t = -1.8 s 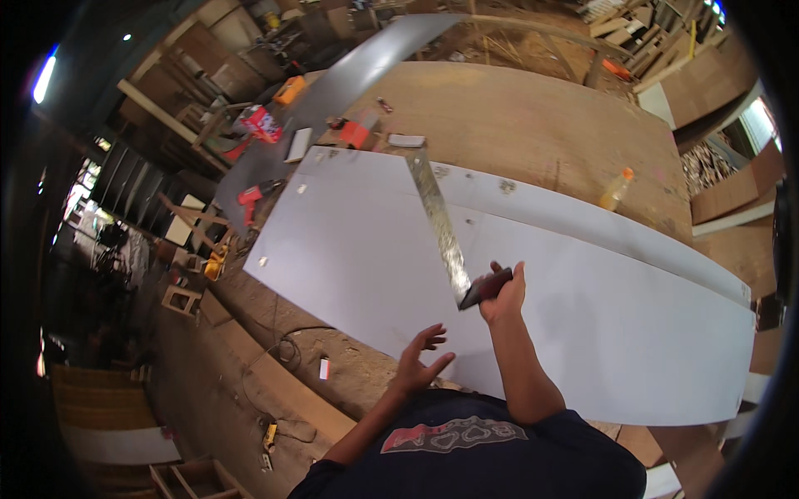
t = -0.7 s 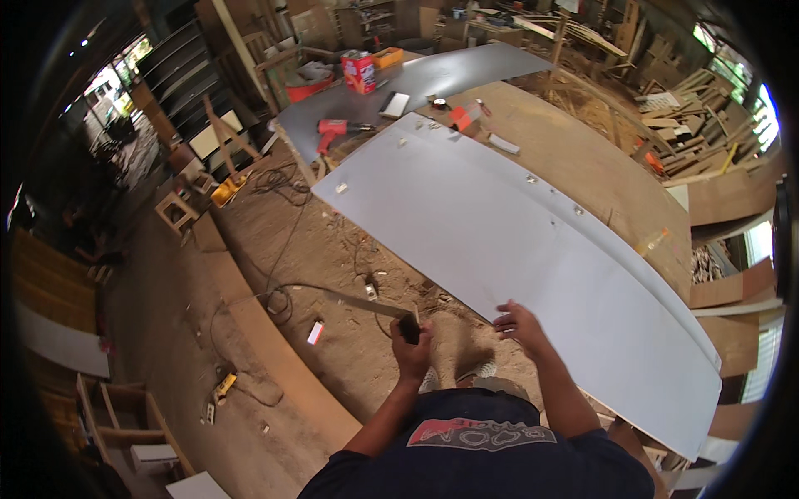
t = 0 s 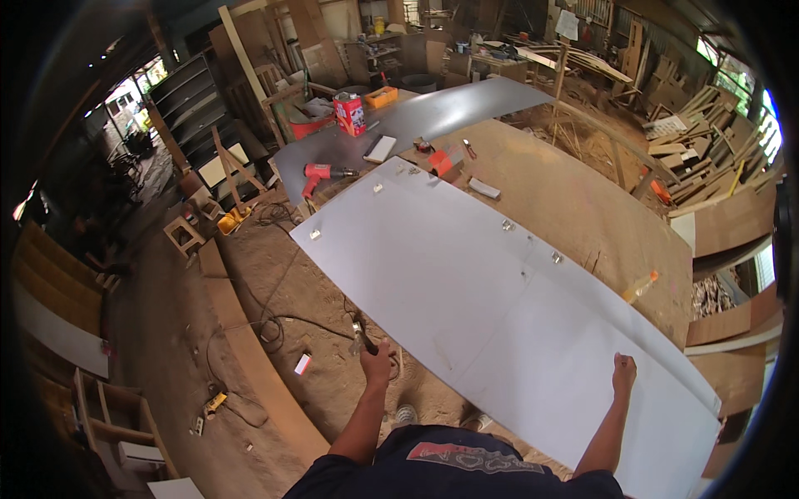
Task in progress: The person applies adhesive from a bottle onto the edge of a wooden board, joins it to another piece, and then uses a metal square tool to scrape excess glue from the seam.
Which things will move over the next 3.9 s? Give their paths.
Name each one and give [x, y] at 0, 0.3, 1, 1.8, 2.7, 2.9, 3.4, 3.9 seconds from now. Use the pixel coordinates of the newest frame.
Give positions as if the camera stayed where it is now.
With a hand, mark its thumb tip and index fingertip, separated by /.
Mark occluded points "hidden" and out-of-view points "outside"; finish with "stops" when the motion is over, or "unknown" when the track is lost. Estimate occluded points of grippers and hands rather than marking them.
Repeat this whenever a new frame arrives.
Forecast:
metal try square with dark red handle: [361, 332] [365, 343] [372, 343] [373, 344] [391, 308] [390, 298] [394, 280] [412, 293]
large white laminated plywood panel: [506, 318] [493, 323] [481, 330] [492, 334] [509, 251] [511, 239] [512, 242] [518, 260]
left hand: [388, 339]/[380, 343] [382, 339]/[374, 344] [389, 341]/[384, 345] [387, 338]/[386, 344] [410, 302]/[407, 310] [411, 290]/[406, 298] [428, 273]/[417, 279] [440, 287]/[427, 291]
right hand: [618, 353]/[619, 357] [624, 334]/[633, 329] [623, 326]/[626, 339] [631, 318]/[635, 340] [725, 342]/[720, 351] [740, 350]/[733, 353] [741, 359]/[732, 370] [737, 358]/[730, 377]

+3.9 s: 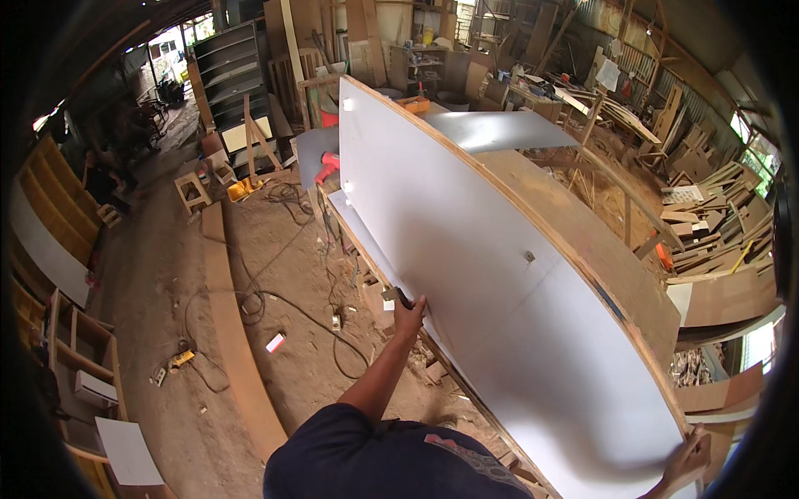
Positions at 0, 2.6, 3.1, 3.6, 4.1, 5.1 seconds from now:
metal try square with dark red handle: [396, 294] [618, 190] [633, 222] [630, 224] [680, 230] [704, 420]
large white laminated plywood panel: [506, 287] [504, 280] [578, 339] [555, 356] [589, 393] [570, 376]
left hand: [424, 295]/[411, 297] [609, 246]/[598, 218] [606, 272]/[597, 245] [604, 283]/[596, 250] [598, 278]/[614, 233] [584, 320]/[582, 276]
right hand: [703, 425]/[692, 443] [696, 394]/[691, 406] [694, 393]/[684, 416] [644, 356]/[660, 355] [650, 298]/[650, 295] unknown

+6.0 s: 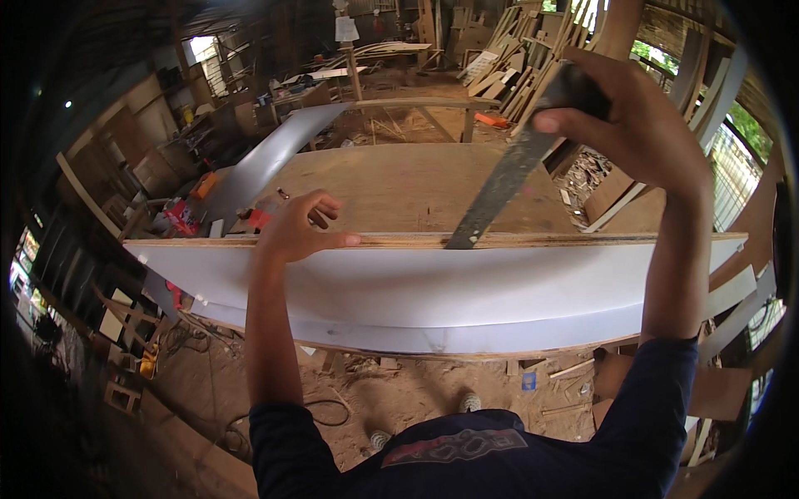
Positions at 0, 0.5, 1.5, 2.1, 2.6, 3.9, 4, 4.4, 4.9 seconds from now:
metal try square with dark red handle: [518, 162] [484, 197] [508, 212] [485, 189] [504, 204] [469, 204] [477, 200] [507, 179] [508, 206]
large white laminated plywood panel: [431, 282] [484, 284] [409, 281] [380, 268] [352, 270] [418, 270] [416, 269] [414, 265] [426, 266]
left hand: [355, 244]/[335, 212] [350, 243]/[335, 212] [356, 236]/[329, 211] [359, 218]/[336, 192] [313, 249]/[311, 231] [372, 227]/[338, 220] [374, 226]/[340, 220] [373, 225]/[341, 218] [374, 223]/[349, 213]
right hand: [540, 126]/[561, 100] [493, 176]/[507, 149] [517, 207]/[535, 199] [490, 173]/[507, 153] [504, 193]/[527, 177] [483, 198]/[494, 187] [494, 193]/[499, 182] [530, 155]/[537, 146] [521, 200]/[525, 189]

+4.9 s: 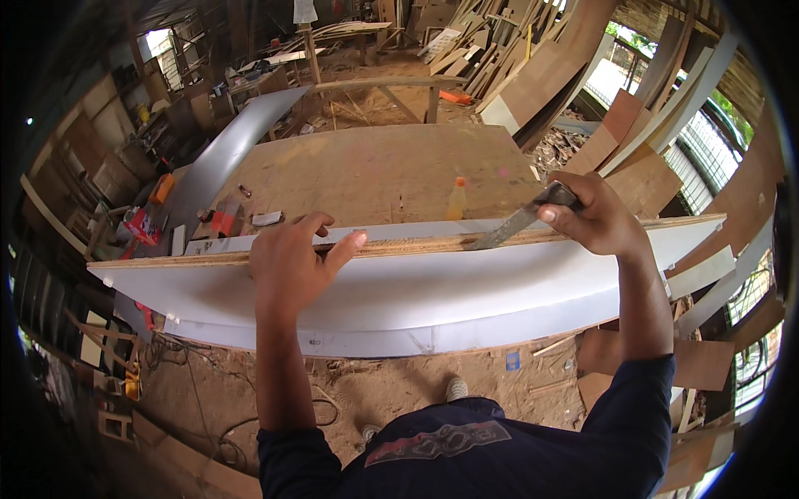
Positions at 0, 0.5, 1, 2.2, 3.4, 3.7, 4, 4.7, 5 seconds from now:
metal try square with dark red handle: [522, 218] [483, 219] [596, 148] [497, 219] [489, 221] [483, 219] [467, 220] [500, 231] [505, 228]
left hand: [361, 240]/[329, 227] [353, 244]/[319, 235] [354, 242]/[322, 231] [361, 235]/[329, 225] [360, 223]/[327, 224] [356, 220]/[327, 224] [359, 224]/[327, 225] [356, 232]/[316, 225] [359, 236]/[320, 234]
right hand: [541, 214]/[538, 196] [508, 207]/[511, 186] [674, 97]/[660, 101] [514, 211]/[520, 203] [500, 221]/[503, 194] [492, 222]/[509, 199] [467, 229]/[496, 198] [499, 225]/[526, 204] [507, 217]/[538, 186]

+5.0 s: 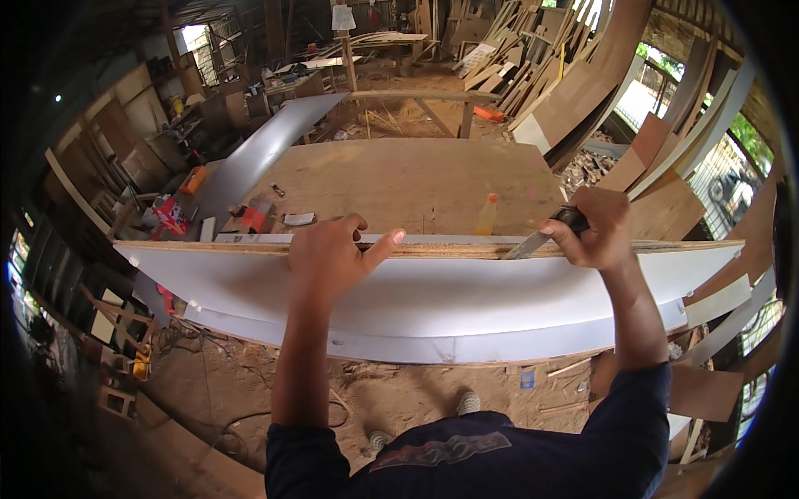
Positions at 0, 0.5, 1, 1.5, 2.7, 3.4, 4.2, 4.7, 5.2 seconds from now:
metal try square with dark red handle: [537, 241] [597, 205] [628, 204] [608, 206] [543, 257] [499, 230] [551, 223] [656, 195] [632, 222]
large white laminated plywood panel: [443, 291] [458, 288] [467, 293] [463, 302] [452, 303] [430, 299] [440, 292] [467, 288] [484, 289]
left hand: [400, 240]/[360, 235] [398, 246]/[361, 235] [389, 245]/[363, 236] [395, 252]/[359, 241] [387, 244]/[355, 240] [397, 245]/[362, 243] [389, 237]/[360, 233] [399, 233]/[370, 227] [388, 228]/[363, 226]
right hand: [539, 230]/[568, 203] [638, 168]/[659, 142] [717, 137]/[706, 152] [682, 142]/[681, 171] [544, 252]/[576, 241] [492, 201]/[551, 188] [558, 202]/[606, 196] [729, 118]/[720, 140] [717, 194]/[698, 219]

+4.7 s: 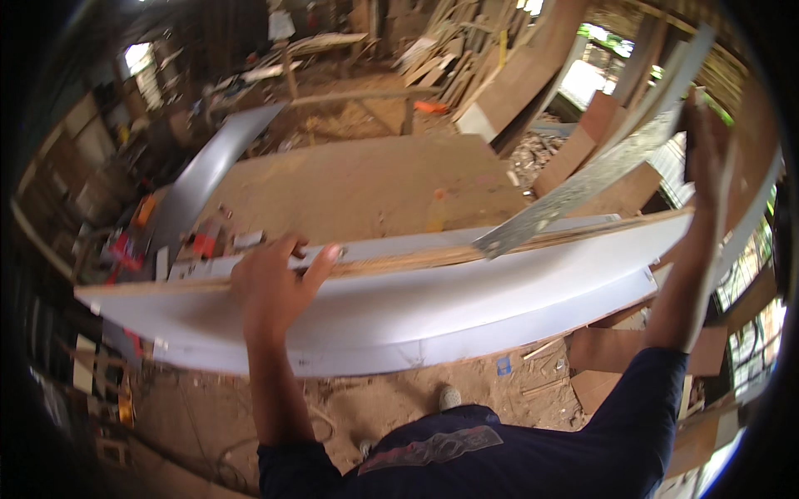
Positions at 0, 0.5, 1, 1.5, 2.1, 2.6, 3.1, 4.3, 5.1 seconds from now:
metal try square with dark red handle: [605, 175] [582, 205] [649, 280] [621, 397] [685, 354] [652, 293] [573, 255] [495, 265] [481, 262]
large white laminated plywood panel: [412, 299] [432, 295] [458, 287] [459, 289] [470, 296] [481, 290] [429, 320] [404, 322] [375, 327]
left hand: [331, 254]/[302, 251] [319, 250]/[295, 250] [319, 253]/[296, 250] [301, 249]/[283, 248] [320, 263]/[296, 259] [309, 266]/[289, 264] [319, 280]/[291, 275] [317, 282]/[290, 275] [326, 282]/[293, 277]
right hand: [684, 88]/[673, 111] [673, 165]/[653, 192] [667, 335]/[668, 327] [620, 402]/[624, 399] [715, 363]/[718, 362] [710, 331]/[708, 318] [659, 250]/[648, 241] [462, 223]/[415, 148] [481, 270]/[480, 244]

